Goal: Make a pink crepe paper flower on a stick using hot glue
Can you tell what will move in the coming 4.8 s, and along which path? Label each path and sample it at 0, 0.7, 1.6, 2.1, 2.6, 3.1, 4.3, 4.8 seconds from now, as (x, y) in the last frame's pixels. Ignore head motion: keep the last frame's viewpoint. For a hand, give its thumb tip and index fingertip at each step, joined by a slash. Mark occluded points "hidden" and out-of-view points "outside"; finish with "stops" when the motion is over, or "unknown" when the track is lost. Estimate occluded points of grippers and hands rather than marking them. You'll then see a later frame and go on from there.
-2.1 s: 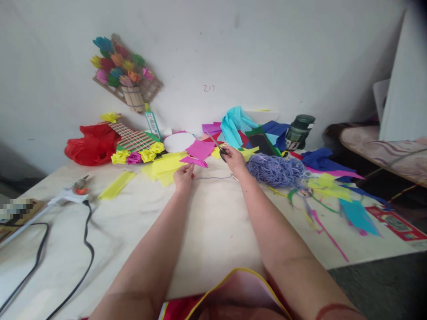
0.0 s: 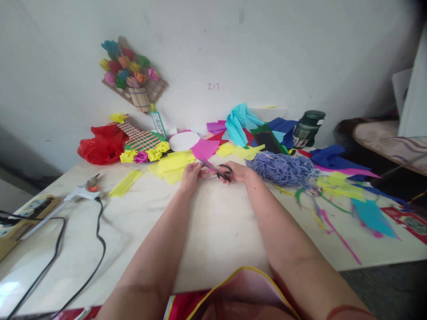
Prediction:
folded pink crepe paper: (204, 163) (203, 165) (203, 163) (203, 171) (203, 171) (204, 171) (203, 167) (206, 167)
black-handled scissors: (218, 171) (218, 171) (216, 170) (212, 170) (212, 168) (212, 166) (223, 155) (220, 159)
right hand: (215, 168)/(212, 175) (214, 172)/(216, 176) (214, 165)/(212, 174) (210, 166)/(210, 175) (210, 162)/(208, 173) (210, 160)/(208, 172) (219, 154)/(220, 155) (221, 159)/(220, 158)

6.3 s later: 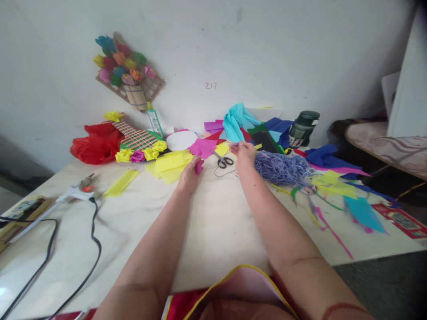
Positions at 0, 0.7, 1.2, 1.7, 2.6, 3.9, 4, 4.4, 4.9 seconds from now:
folded pink crepe paper: (199, 165) (203, 167) (207, 167) (210, 166) (208, 173) (205, 168) stops
left hand: (198, 160)/(201, 158) (205, 166)/(198, 158) (204, 163)/(203, 162) (212, 170)/(209, 169) (209, 169)/(212, 171) (207, 166)/(205, 169) (207, 167)/(206, 169) (206, 167)/(207, 169) (208, 171)/(210, 172)
right hand: (239, 141)/(238, 142) (217, 151)/(218, 158) (208, 159)/(209, 165) (207, 161)/(211, 167) unknown

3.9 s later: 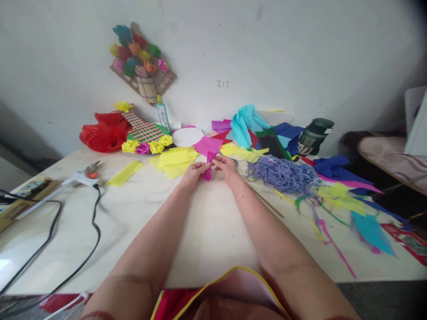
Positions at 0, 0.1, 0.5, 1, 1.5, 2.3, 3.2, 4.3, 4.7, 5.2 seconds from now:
left hand: (211, 165)/(209, 168) (211, 165)/(210, 168) (210, 166)/(211, 168) (212, 170)/(214, 171) (209, 169)/(210, 167) (210, 166)/(207, 155) (203, 165)/(206, 162) (207, 166)/(209, 164) stops
right hand: (212, 160)/(214, 160) (212, 160)/(214, 160) (211, 163)/(214, 163) (212, 166)/(214, 167) (211, 167)/(206, 167) (211, 167)/(208, 166) (208, 167)/(205, 164) (209, 163)/(208, 165) (211, 163)/(210, 166) (209, 165)/(208, 162)

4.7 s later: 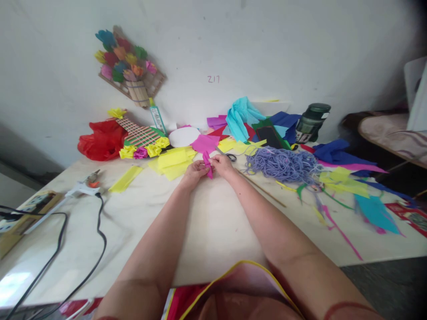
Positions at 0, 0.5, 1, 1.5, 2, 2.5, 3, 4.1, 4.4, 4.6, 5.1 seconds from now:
left hand: (211, 169)/(209, 163) (209, 166)/(207, 161) (212, 171)/(208, 161) (214, 171)/(211, 163) (214, 168)/(211, 164) (215, 170)/(213, 166) (213, 167)/(209, 163) (206, 160)/(202, 156) (206, 164)/(203, 158) stops

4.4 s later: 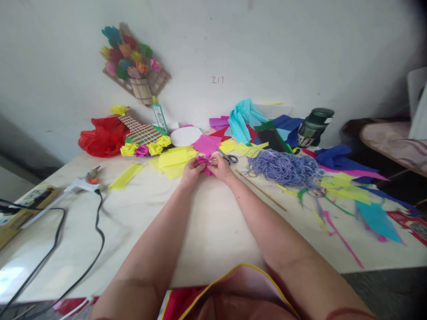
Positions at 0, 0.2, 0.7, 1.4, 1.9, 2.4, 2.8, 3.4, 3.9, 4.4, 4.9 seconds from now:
right hand: (207, 167)/(210, 161) (207, 167)/(209, 162) (209, 162)/(208, 160) (209, 162)/(207, 164) (207, 163)/(206, 164) (207, 164)/(207, 166) (209, 162)/(212, 165) (208, 165)/(210, 166) (208, 162)/(211, 164) (212, 160)/(212, 159) (212, 159)/(212, 159)

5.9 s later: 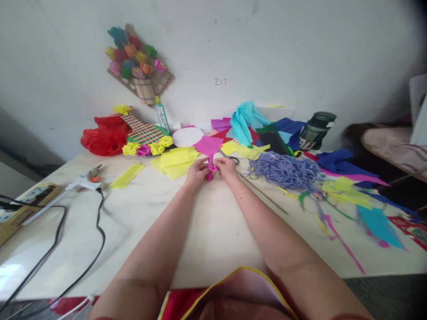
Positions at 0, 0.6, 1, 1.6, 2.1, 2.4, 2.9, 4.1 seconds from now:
left hand: (213, 169)/(210, 158) (213, 169)/(211, 158) (213, 170)/(211, 157) (210, 170)/(211, 163) (210, 168)/(210, 163) (212, 169)/(212, 164) (211, 169)/(213, 163) (216, 172)/(214, 171)
right hand: (213, 160)/(213, 162) (212, 160)/(214, 162) (211, 159)/(215, 162) (212, 165)/(212, 167) (208, 168)/(208, 166) stops

